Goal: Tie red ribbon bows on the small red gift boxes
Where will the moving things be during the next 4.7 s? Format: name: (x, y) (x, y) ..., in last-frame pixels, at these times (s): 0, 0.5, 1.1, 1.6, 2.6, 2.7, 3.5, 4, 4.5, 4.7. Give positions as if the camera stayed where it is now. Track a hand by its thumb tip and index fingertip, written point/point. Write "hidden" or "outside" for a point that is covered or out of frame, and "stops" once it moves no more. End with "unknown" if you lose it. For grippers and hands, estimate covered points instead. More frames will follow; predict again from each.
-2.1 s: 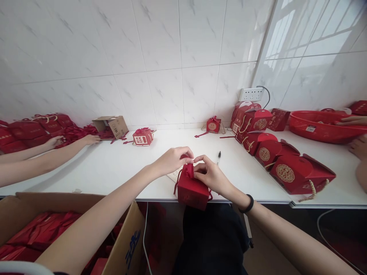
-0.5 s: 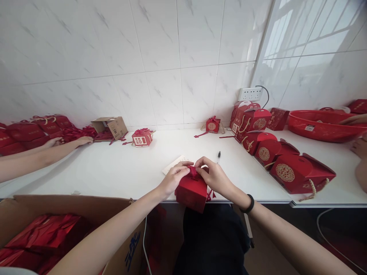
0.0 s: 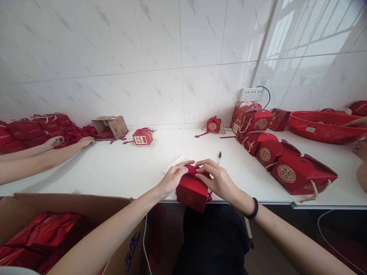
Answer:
left hand: (190, 168)/(197, 170) (179, 168)/(183, 178) (184, 186)/(186, 188) (184, 187)/(185, 190) (185, 180)/(182, 186) (184, 179)/(178, 185) (182, 179)/(175, 184) (182, 179)/(178, 183) (190, 178)/(189, 177) (189, 178)/(190, 177)
right hand: (198, 174)/(197, 175) (209, 174)/(203, 178) (207, 179)/(204, 184) (186, 174)/(189, 178) (195, 179)/(207, 191) (196, 179)/(205, 189) (208, 185)/(219, 193) (213, 175)/(212, 189) (213, 166)/(214, 174) (215, 158)/(218, 162)

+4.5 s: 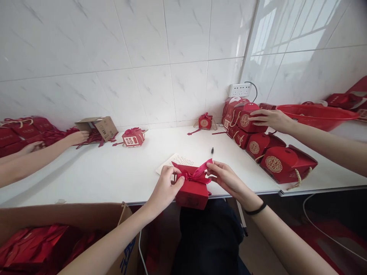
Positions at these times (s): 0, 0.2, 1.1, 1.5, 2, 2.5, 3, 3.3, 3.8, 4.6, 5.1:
small red gift box with ribbon bow: (192, 188) (192, 186) (194, 189) (194, 188) (194, 189) (193, 188) (193, 187) (194, 187) (193, 187) (189, 188) (200, 183)
left hand: (183, 176)/(182, 175) (182, 177)/(183, 175) (189, 178)/(192, 180) (189, 178)/(192, 181) (189, 178)/(192, 181) (187, 176)/(180, 173) (180, 170)/(173, 182) (180, 174)/(173, 182) (179, 172)/(174, 179) (192, 167)/(193, 171) (183, 169)/(180, 167)
right hand: (205, 163)/(207, 170) (207, 154)/(210, 158) (183, 161)/(186, 167) (183, 156)/(187, 163) (201, 164)/(206, 166) (206, 167)/(212, 180) (200, 174)/(209, 183) (205, 175)/(211, 184) (211, 172)/(213, 183) (195, 207)/(207, 171) (188, 200)/(219, 179)

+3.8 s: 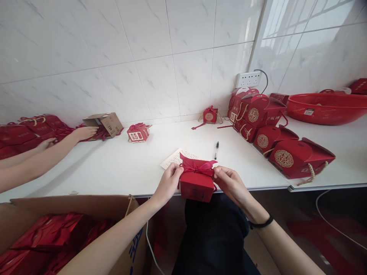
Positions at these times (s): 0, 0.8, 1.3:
left hand: (182, 167)/(178, 174) (195, 161)/(196, 166) (186, 164)/(183, 161)
right hand: (215, 167)/(218, 178) (198, 201)/(211, 166) (192, 194)/(223, 174)

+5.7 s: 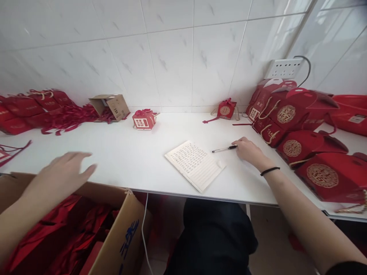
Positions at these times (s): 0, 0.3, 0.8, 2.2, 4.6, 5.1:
black and clear pen: (225, 149) (223, 151) (229, 148) (237, 147) (215, 153) (215, 153)
lined notepad with handwriting: (194, 164) (198, 169) (200, 175) (201, 171) (191, 160) (191, 160)
left hand: (110, 159)/(109, 150) (193, 146)/(189, 145) (205, 147)/(207, 147) (206, 147)/(207, 147) (182, 138)/(180, 131) (149, 126)/(132, 125)
right hand: (239, 147)/(231, 144) (237, 147)/(231, 149) (208, 151)/(215, 154) (218, 149)/(227, 154) unknown

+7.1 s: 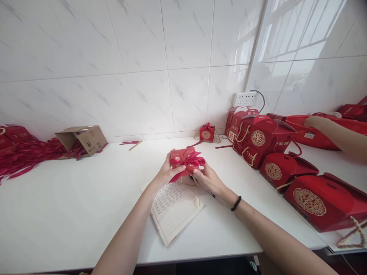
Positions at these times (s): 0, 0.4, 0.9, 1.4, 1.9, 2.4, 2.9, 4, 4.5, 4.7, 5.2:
small red gift box with ribbon and gold handles: (185, 162) (184, 166) (187, 166) (183, 165) (183, 170) (186, 171) (186, 170) (186, 170) (189, 170) stops
black and clear pen: (209, 191) (209, 191) (209, 191) (200, 188) (208, 172) hidden hidden (217, 174) stops
left hand: (186, 165)/(177, 149) (185, 169)/(177, 150) (188, 168)/(186, 162) (181, 163)/(182, 164) (182, 164)/(182, 166) (186, 167)/(186, 169) (186, 164)/(186, 166) (187, 163)/(187, 166) (186, 163)/(192, 166) stops
right hand: (192, 168)/(193, 161) (198, 161)/(200, 169) (199, 167)/(198, 164) (198, 178)/(200, 180) (213, 172)/(213, 175) (197, 160)/(200, 166) (199, 176)/(204, 179) (184, 188)/(185, 190) (183, 182)/(181, 176) (185, 181)/(183, 174) (185, 182)/(183, 178)

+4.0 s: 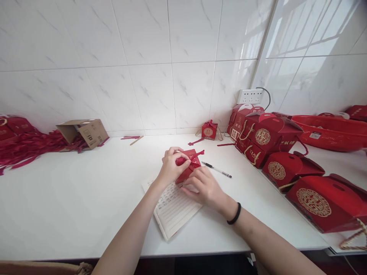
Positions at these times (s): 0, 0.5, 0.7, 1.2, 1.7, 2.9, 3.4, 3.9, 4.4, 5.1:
small red gift box with ribbon and gold handles: (188, 166) (191, 166) (191, 167) (192, 167) (191, 169) (194, 167) (195, 169) (195, 169) (188, 171) (198, 194)
left hand: (188, 159)/(188, 162) (187, 158)/(193, 162) (186, 159)/(193, 163) (187, 161)/(193, 162) (187, 167)/(192, 165) (193, 166)/(194, 167) (195, 167)/(194, 167) (195, 171)/(193, 165) (184, 162)/(179, 155) (173, 106)/(187, 106)
right hand: (185, 184)/(186, 186) (184, 178)/(182, 172) (186, 177)/(184, 170) (186, 177)/(184, 174) (194, 173)/(190, 172) (183, 192)/(178, 195) (209, 158)/(209, 160) (202, 169)/(211, 174) (241, 135)/(237, 143) (214, 104)/(201, 113)

